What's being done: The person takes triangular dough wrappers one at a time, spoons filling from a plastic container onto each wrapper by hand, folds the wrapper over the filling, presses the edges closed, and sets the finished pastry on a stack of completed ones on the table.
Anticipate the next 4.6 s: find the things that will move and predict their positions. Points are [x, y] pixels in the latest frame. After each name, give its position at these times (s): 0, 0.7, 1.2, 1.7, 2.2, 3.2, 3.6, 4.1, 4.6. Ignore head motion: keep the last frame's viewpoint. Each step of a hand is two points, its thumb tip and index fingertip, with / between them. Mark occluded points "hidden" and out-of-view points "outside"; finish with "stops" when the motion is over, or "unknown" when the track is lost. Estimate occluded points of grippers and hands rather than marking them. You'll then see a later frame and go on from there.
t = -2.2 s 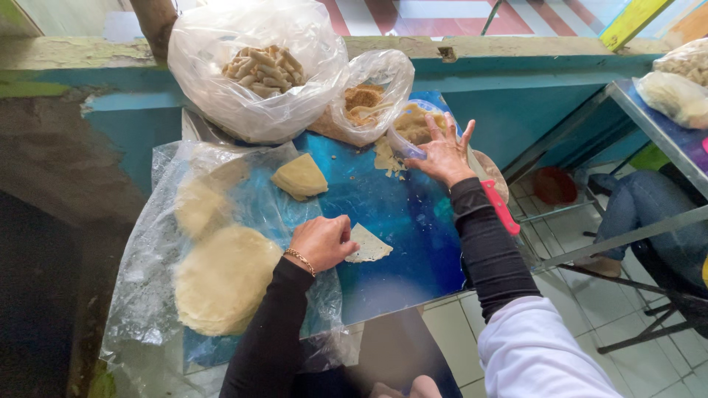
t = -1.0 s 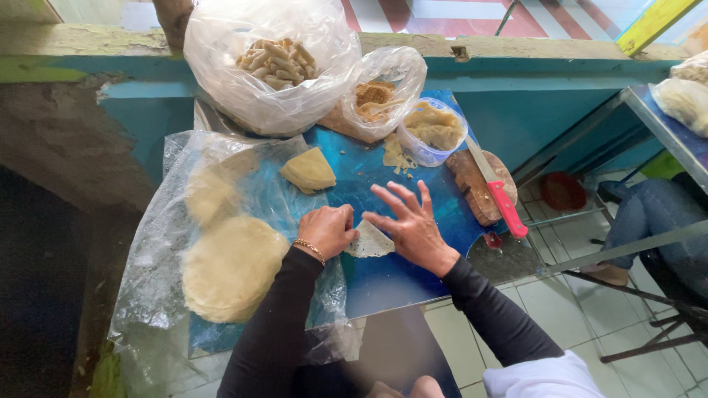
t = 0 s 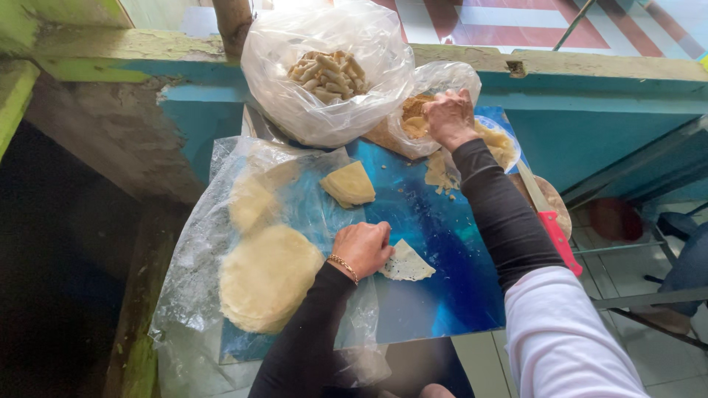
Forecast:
small pale plastic spoon: [418, 122] [434, 122] [412, 251] [414, 253] [418, 245] [421, 124] stops
left hand: [392, 250]/[381, 244] [389, 228]/[378, 224] [399, 237]/[395, 199] [400, 252]/[406, 205] [388, 237]/[390, 218] [379, 255]/[375, 253] [387, 253]/[383, 250] [390, 267]/[389, 246] [390, 261]/[389, 251]
right hand: [428, 114]/[429, 117] [451, 120]/[453, 122] [429, 244]/[428, 240] [428, 252]/[426, 242] [437, 239]/[435, 236] [418, 266]/[427, 259] [413, 255]/[421, 246] [403, 274]/[408, 254] [399, 270]/[404, 252]

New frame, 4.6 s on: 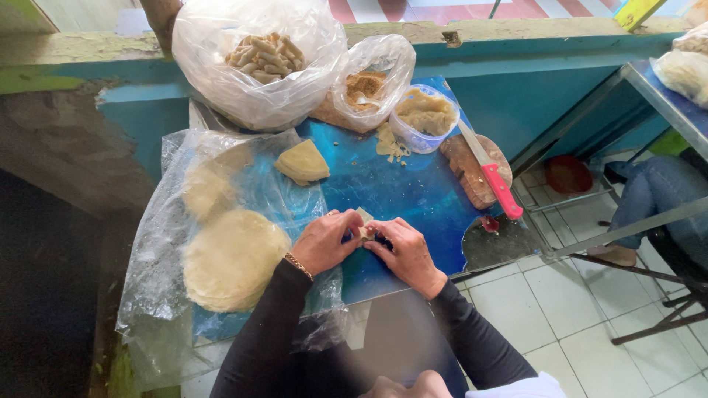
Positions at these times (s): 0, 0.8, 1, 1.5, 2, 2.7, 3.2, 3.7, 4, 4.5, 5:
triangular dough wrapper with lacy holes: [364, 228] [361, 218] [360, 217] [357, 217] [358, 216] [363, 224] [360, 221] [358, 217] [355, 211] [354, 155] hidden
left hand: [358, 237]/[356, 228] [356, 227]/[351, 224] [355, 223]/[351, 221] [354, 223]/[351, 221] [354, 220]/[352, 219] [358, 223]/[360, 222] [360, 229]/[358, 218] [358, 220]/[355, 210] [349, 212]/[349, 203] [342, 205]/[342, 198] [337, 220]/[340, 211]
right hand: [367, 245]/[369, 226] [365, 231]/[364, 224] [359, 227]/[362, 222] [361, 222]/[361, 217] [363, 222]/[364, 216] [369, 221]/[370, 218] [367, 225]/[369, 220] [368, 226]/[366, 217] [360, 224]/[361, 202] [364, 154]/[361, 150] [296, 124]/[290, 119]

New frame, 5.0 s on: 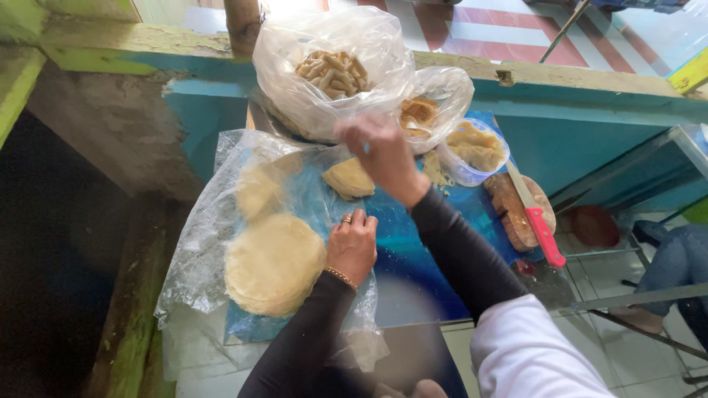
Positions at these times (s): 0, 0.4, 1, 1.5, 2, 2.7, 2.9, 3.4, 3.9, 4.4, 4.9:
smooth triangular dough wrapper: hidden hidden hidden [344, 175] [355, 174] [393, 179] [423, 190] [414, 266] [421, 271] stops
left hand: [366, 236]/[370, 227] [365, 232]/[368, 225] [362, 229]/[364, 225] [362, 231]/[363, 227] [364, 224]/[363, 223] [359, 216]/[356, 183] [357, 213]/[347, 178] [387, 258]/[387, 246] [389, 267]/[390, 258] [392, 267]/[393, 257] [394, 263]/[395, 253]
right hand: [347, 137]/[343, 132] [353, 181]/[353, 171] [345, 185]/[348, 174] [353, 174]/[353, 170] [364, 157]/[358, 152] [400, 169]/[393, 169] [421, 184]/[415, 183] [410, 283]/[405, 259] [445, 176]/[462, 150] [445, 180]/[462, 168] [447, 256]/[438, 237]

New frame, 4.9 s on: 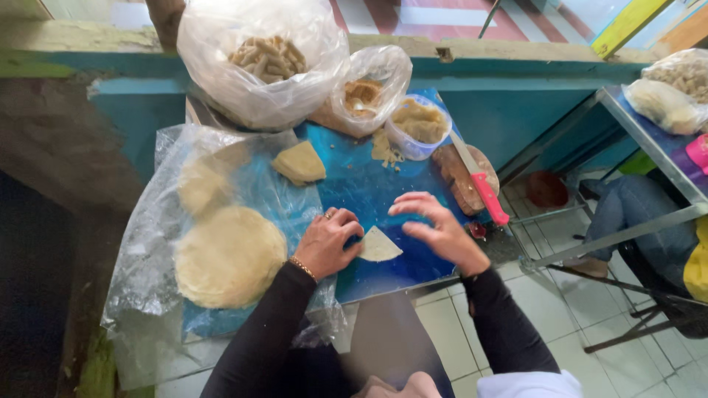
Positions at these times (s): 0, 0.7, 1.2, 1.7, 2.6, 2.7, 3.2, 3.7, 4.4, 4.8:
small pale plastic spoon: [363, 107] [363, 107] [363, 107] [363, 107] [368, 108] [366, 110] [366, 106] [379, 102] [387, 216] [385, 240]
left hand: [359, 246]/[358, 236] [357, 245]/[356, 235] [357, 247]/[357, 237] [357, 247]/[357, 237] [366, 250]/[364, 244] [366, 250]/[364, 245] [365, 253]/[363, 247] [359, 251]/[358, 242] [353, 235]/[351, 229] [365, 237]/[361, 222]
right hand: [407, 232]/[397, 215] [400, 232]/[382, 216] [399, 241]/[373, 231] [406, 247]/[386, 240] [377, 102]/[379, 99] [368, 107]/[378, 105] [372, 95]/[373, 96] [397, 96]/[395, 99] [415, 211]/[406, 211] [409, 241]/[404, 234]

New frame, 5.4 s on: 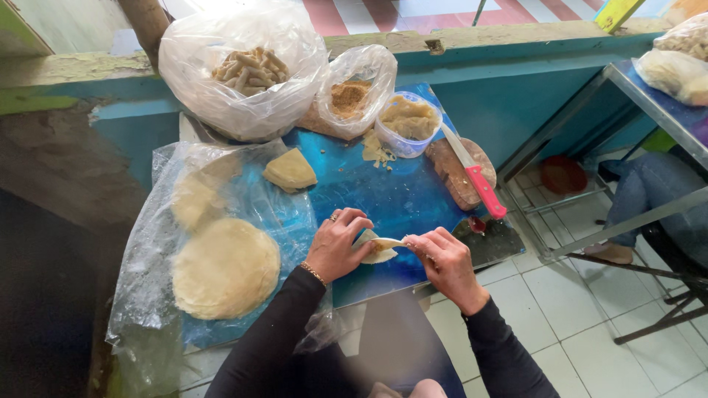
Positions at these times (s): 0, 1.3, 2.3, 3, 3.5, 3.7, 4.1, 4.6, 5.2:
small pale plastic spoon: [384, 243] [410, 189] [355, 83] stops
left hand: [372, 244]/[368, 229] [362, 234]/[359, 231] [368, 251]/[367, 246] [353, 247]/[357, 245] [352, 246]/[344, 243] [353, 245]/[349, 243] [355, 247]/[350, 244] [362, 247]/[357, 244] [367, 256]/[365, 252]
right hand: [412, 246]/[406, 237] [441, 191]/[433, 190] [409, 182]/[408, 173] [391, 251]/[395, 245] [393, 247]/[401, 240] [391, 247]/[399, 245] [391, 247]/[396, 245] [380, 247]/[384, 237] [375, 262]/[378, 247]

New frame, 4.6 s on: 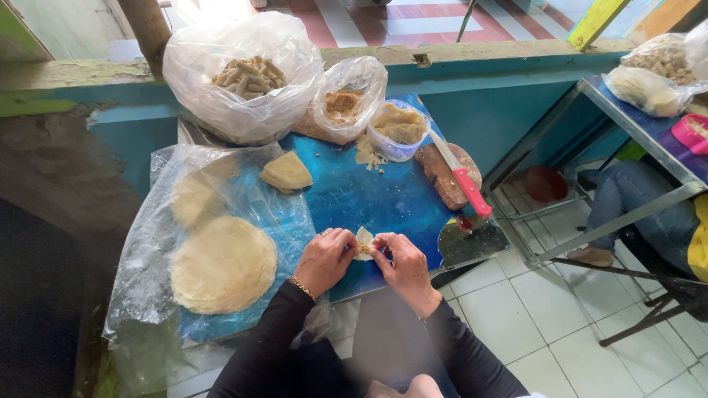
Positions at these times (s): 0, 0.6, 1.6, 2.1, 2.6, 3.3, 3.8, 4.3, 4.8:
right hand: [373, 249]/[377, 240] [368, 264]/[371, 249] [368, 242]/[369, 237] [365, 251]/[367, 243] [366, 242]/[369, 239] [367, 249]/[368, 246] [369, 249]/[373, 240] [373, 246]/[371, 239] [368, 248]/[367, 234]

